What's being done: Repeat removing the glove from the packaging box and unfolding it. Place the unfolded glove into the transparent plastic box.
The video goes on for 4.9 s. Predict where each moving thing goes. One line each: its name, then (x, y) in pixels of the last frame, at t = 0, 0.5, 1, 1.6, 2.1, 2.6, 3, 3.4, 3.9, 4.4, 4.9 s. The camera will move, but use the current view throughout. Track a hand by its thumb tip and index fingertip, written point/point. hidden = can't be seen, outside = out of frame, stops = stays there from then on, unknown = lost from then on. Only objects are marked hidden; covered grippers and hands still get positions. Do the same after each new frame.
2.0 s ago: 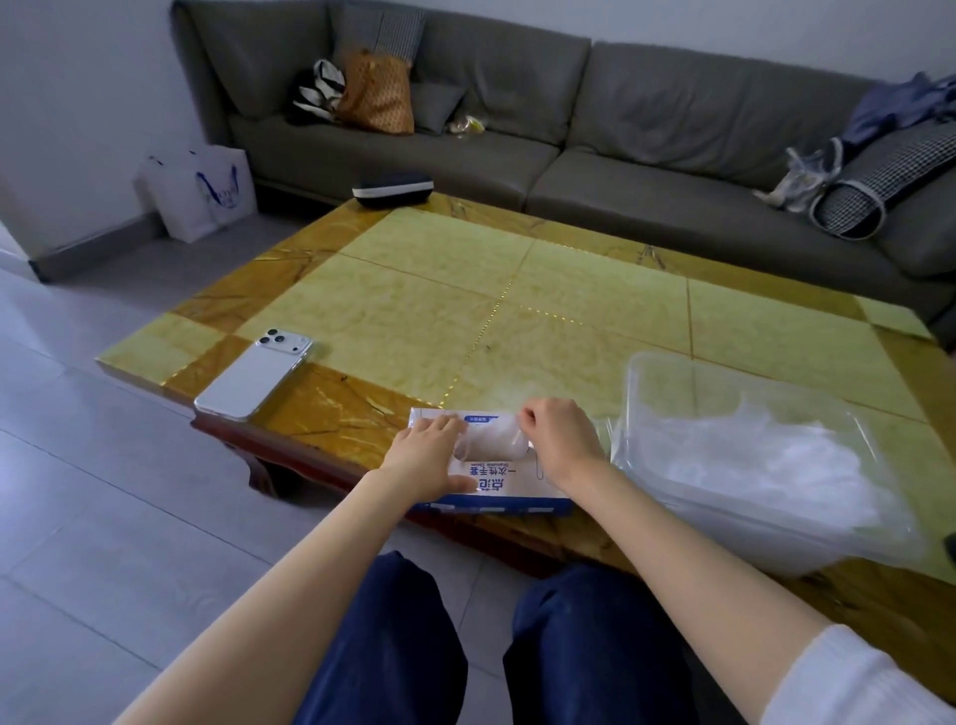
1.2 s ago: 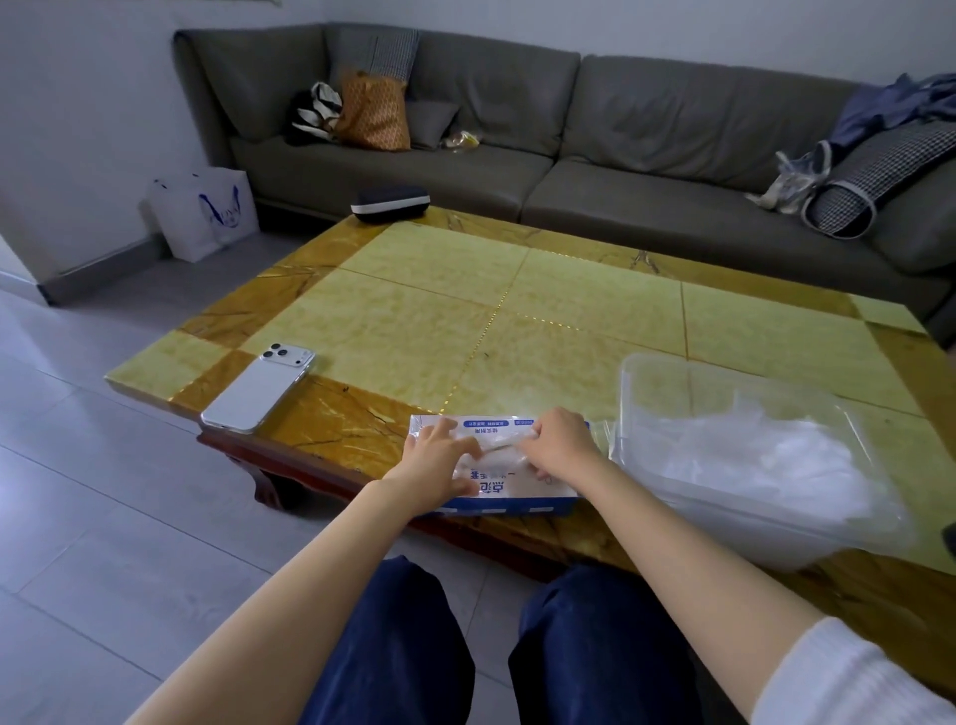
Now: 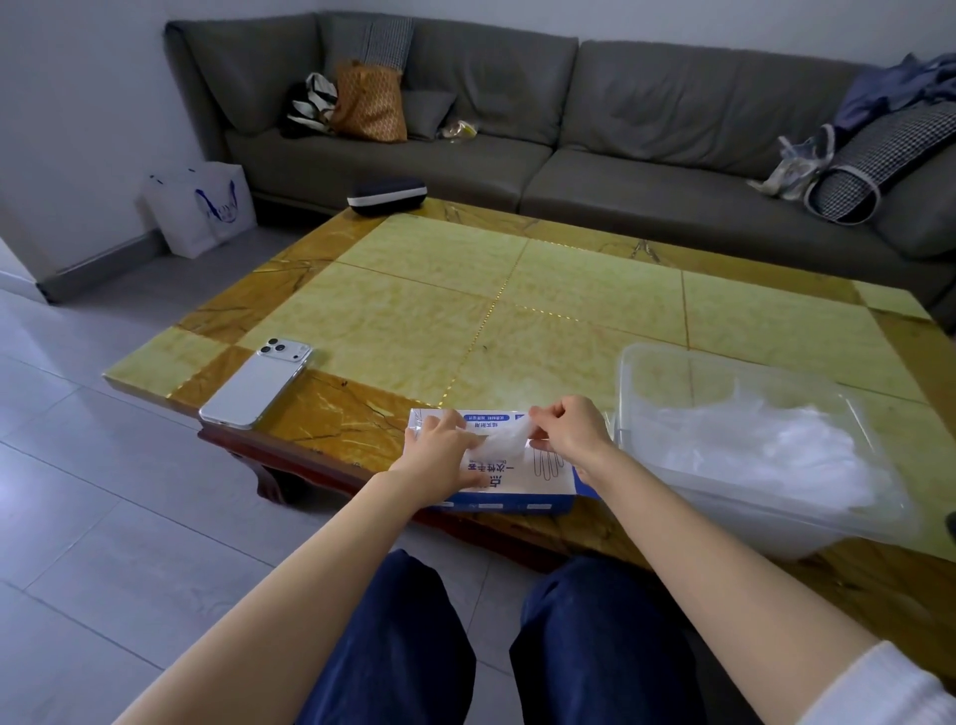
clear disposable plastic glove: (505, 439) (497, 446) (492, 443) (523, 396) (512, 415) (514, 418) (530, 394) (576, 385) (611, 400) (703, 368) (768, 354)
left hand: (490, 474)/(482, 431) (500, 429)/(489, 441) (487, 407)/(483, 413) (495, 443)/(486, 445) (513, 408)/(501, 393) (499, 425)/(506, 412) (499, 476)/(482, 449) (527, 394)/(498, 332) (644, 333)/(628, 335) (692, 303)/(679, 307) (675, 357)/(690, 376)
right hand: (533, 410)/(539, 421) (513, 426)/(519, 415) (501, 414)/(511, 418) (565, 371)/(558, 385) (534, 390)/(528, 407) (547, 399)/(539, 415) (585, 373)/(570, 371) (632, 320)/(617, 340) (647, 376)/(672, 319) (764, 312)/(760, 320) (789, 407)/(755, 405)

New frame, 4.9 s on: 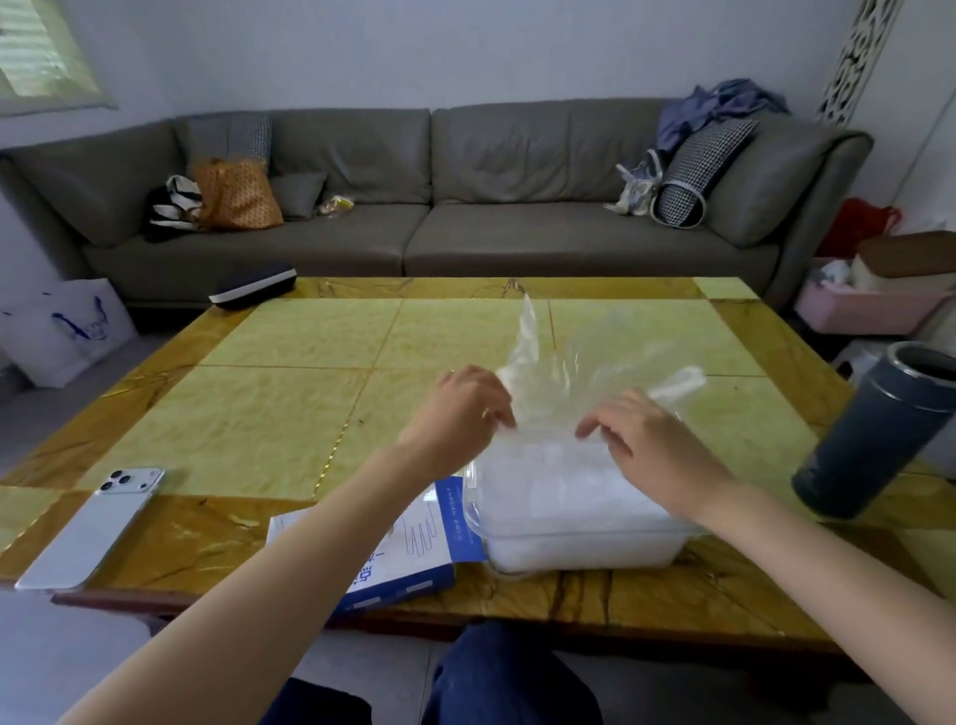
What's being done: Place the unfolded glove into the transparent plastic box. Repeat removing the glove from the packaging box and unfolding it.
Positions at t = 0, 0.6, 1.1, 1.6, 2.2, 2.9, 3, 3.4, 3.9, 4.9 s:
clear disposable plastic glove: (575, 381) (567, 469) (566, 472) hidden hidden hidden hidden hidden hidden hidden
clear disposable plastic glove: hidden hidden hidden (371, 529) (352, 520) (361, 446) (377, 444) (394, 497) (466, 479) (553, 466)
left hand: (498, 403)/(517, 417) (533, 503)/(534, 470) (527, 509)/(542, 480) (335, 494)/(367, 465) (337, 560)/(335, 515) (329, 554)/(329, 507) (305, 525)/(308, 490) (413, 480)/(428, 420) (495, 434)/(490, 413) (503, 442)/(519, 449)
right hand: (605, 426)/(576, 432) (591, 490)/(568, 466) (607, 481)/(577, 466) (424, 459)/(396, 448) (368, 497)/(377, 518) (423, 363)/(421, 376) (431, 363)/(427, 378) (442, 372)/(433, 398) (471, 454)/(481, 361) (614, 467)/(554, 457)

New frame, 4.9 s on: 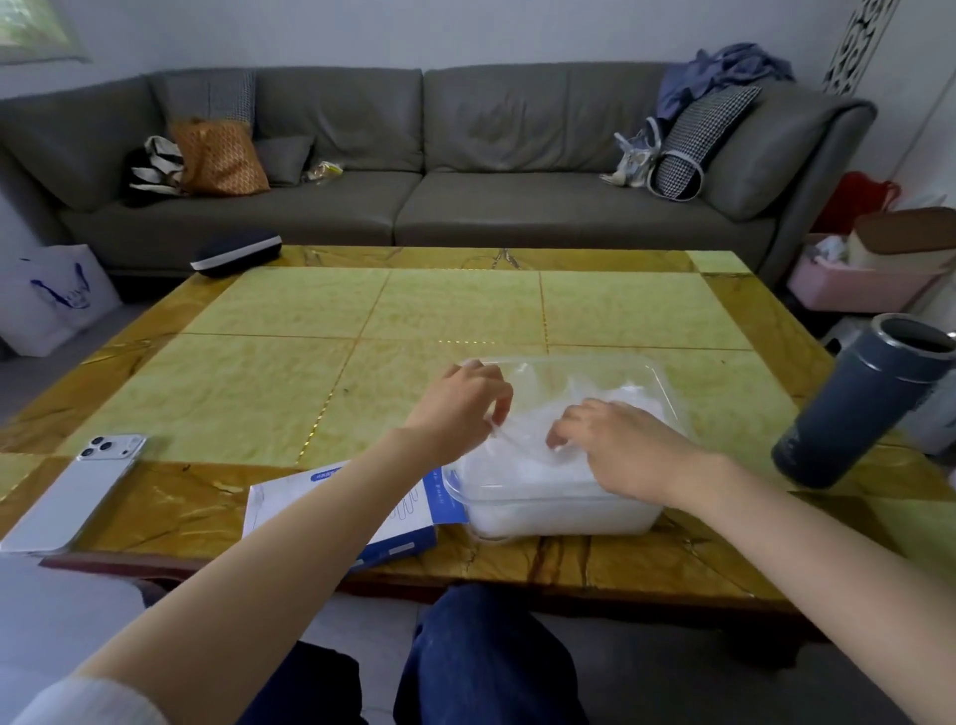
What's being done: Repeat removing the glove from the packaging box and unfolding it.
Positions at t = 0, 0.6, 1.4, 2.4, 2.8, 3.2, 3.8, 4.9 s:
clear disposable plastic glove: (535, 433) (582, 380) (552, 439) hidden hidden hidden hidden hidden
clear disposable plastic glove: hidden hidden hidden (342, 501) (331, 510) (323, 517) (346, 413) (499, 334)
left hand: (485, 410)/(501, 417) (539, 320)/(548, 321) (513, 444)/(517, 444) (361, 471)/(356, 431) (339, 541)/(330, 473) (339, 542)/(328, 474) (333, 535)/(324, 468) (434, 327)/(403, 284)
right hand: (595, 434)/(535, 425) (648, 332)/(625, 316) (541, 448)/(555, 480) (385, 457)/(359, 444) (363, 493)/(351, 498) (342, 499)/(349, 508) (384, 326)/(392, 337) (504, 328)/(512, 304)

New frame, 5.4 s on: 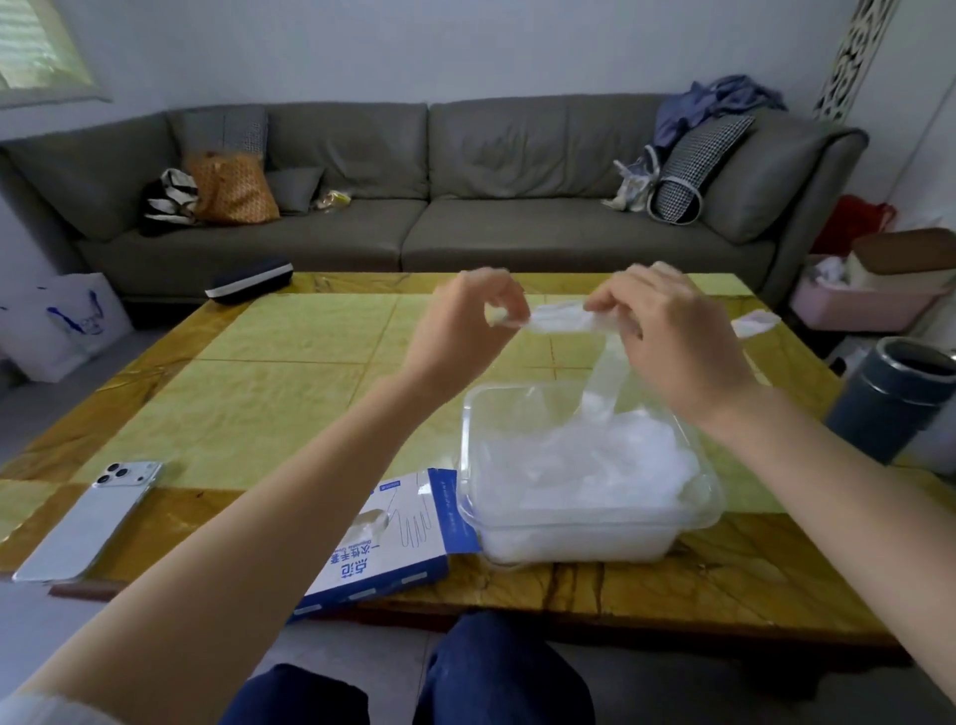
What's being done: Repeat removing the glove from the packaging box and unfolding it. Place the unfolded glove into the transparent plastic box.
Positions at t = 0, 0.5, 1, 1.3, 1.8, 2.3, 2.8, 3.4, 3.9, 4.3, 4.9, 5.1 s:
blue and white glove packaging box: (373, 546) (373, 546) (373, 546) (373, 546) (349, 549) (349, 552) (359, 552) (363, 544) stops
clear disposable plastic glove: (590, 336) (574, 427) (564, 470) hidden hidden hidden hidden hidden hidden hidden hidden hidden
clear disposable plastic glove: hidden hidden hidden hidden hidden (350, 542) (358, 490) (381, 430) (392, 479) (390, 483) (425, 443) (431, 437)
clear disposable plastic glove: hidden hidden hidden hidden hidden hidden hidden hidden hidden hidden (323, 545) (354, 585)
left hand: (522, 313)/(531, 313) (501, 413)/(538, 417) (511, 486)/(526, 462) (537, 455)/(536, 422) (344, 563)/(320, 512) (342, 564)/(319, 508) (341, 561)/(318, 506) (265, 464)/(268, 438) (373, 410)/(378, 410) (378, 410)/(378, 421) (326, 440)/(325, 445) (343, 510)/(359, 519)
right hand: (626, 316)/(595, 309) (554, 453)/(542, 441) (594, 491)/(560, 475) (566, 453)/(544, 445) (344, 544)/(337, 513) (372, 530)/(374, 542) (394, 438)/(392, 448) (425, 349)/(424, 357) (396, 410)/(413, 387) (394, 408)/(395, 393) (448, 374)/(444, 383) (462, 370)/(459, 379)

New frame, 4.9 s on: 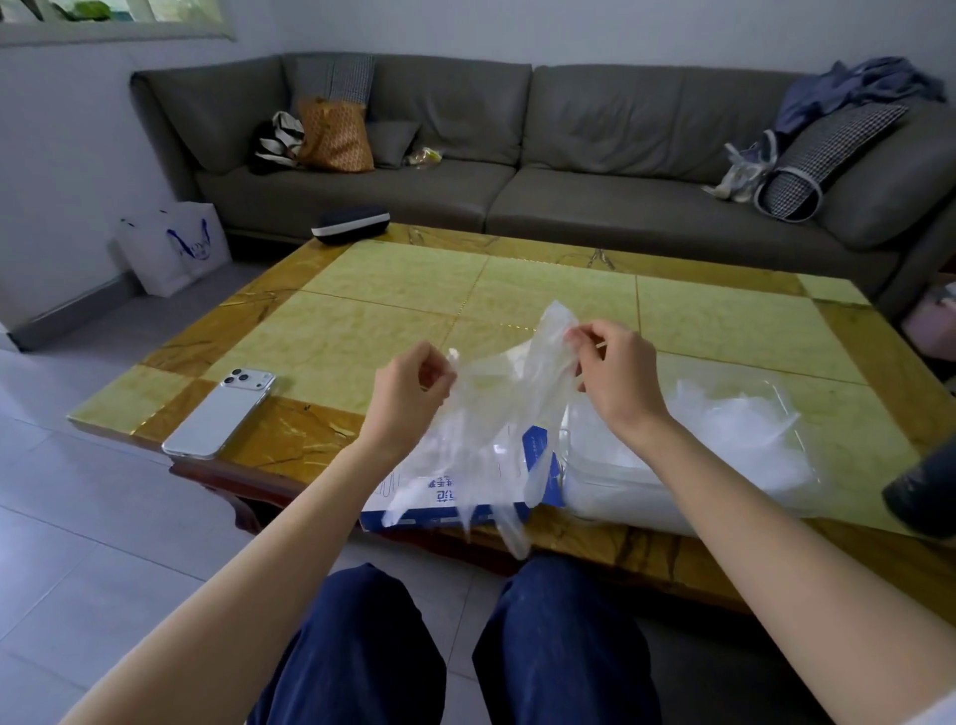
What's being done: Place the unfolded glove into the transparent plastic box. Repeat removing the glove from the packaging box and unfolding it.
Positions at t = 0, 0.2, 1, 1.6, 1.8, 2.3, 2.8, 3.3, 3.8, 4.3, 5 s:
clear disposable plastic glove: (538, 389) (544, 384) (581, 439) (637, 374) (693, 333) (672, 411) (657, 447) hidden hidden hidden hidden
clear disposable plastic glove: (456, 456) (457, 503) (491, 481) (491, 481) (491, 481) (491, 481) (491, 481) (491, 481) (435, 493) (468, 378) (622, 346)
left hand: (446, 372)/(445, 376) (443, 440)/(454, 451) (561, 349)/(560, 333) (632, 291)/(621, 287) (655, 265)/(661, 268) (594, 454)/(611, 452) (599, 459)/(630, 443) (603, 385)/(609, 378) (418, 480)/(433, 443) (440, 445)/(442, 414) (554, 345)/(549, 355)
right hand: (571, 327)/(563, 336) (586, 325)/(579, 334) (584, 355)/(565, 360) (696, 300)/(678, 288) (772, 265)/(740, 258) (666, 457)/(650, 438) (700, 464)/(652, 435) (627, 385)/(610, 370) (458, 496)/(442, 471) (539, 351)/(524, 355) (664, 376)/(658, 371)

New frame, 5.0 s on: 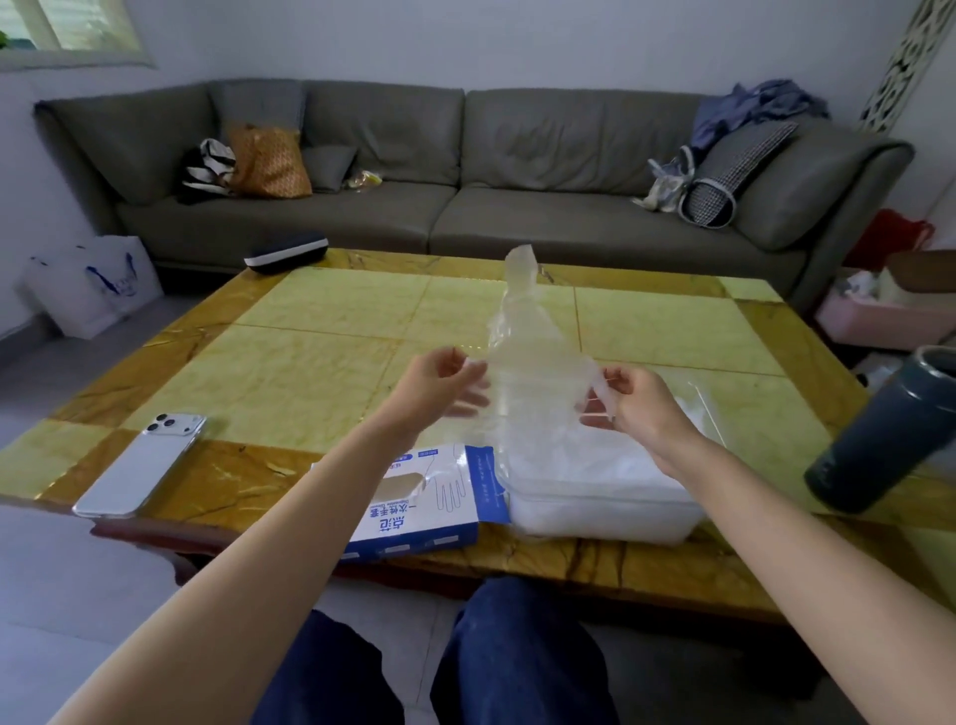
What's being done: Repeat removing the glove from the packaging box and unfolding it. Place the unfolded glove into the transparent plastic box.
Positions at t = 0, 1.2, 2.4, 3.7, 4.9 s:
clear disposable plastic glove: (535, 366) (648, 351) hidden hidden hidden
clear disposable plastic glove: hidden hidden hidden (402, 476) (372, 472)
left hand: (485, 366)/(481, 376) (552, 380)/(566, 390) (523, 389)/(540, 371) (372, 507)/(370, 466) (375, 509)/(369, 469)
right hand: (594, 387)/(588, 382) (663, 388)/(619, 361) (555, 386)/(539, 372) (432, 448)/(425, 465) (385, 473)/(382, 448)

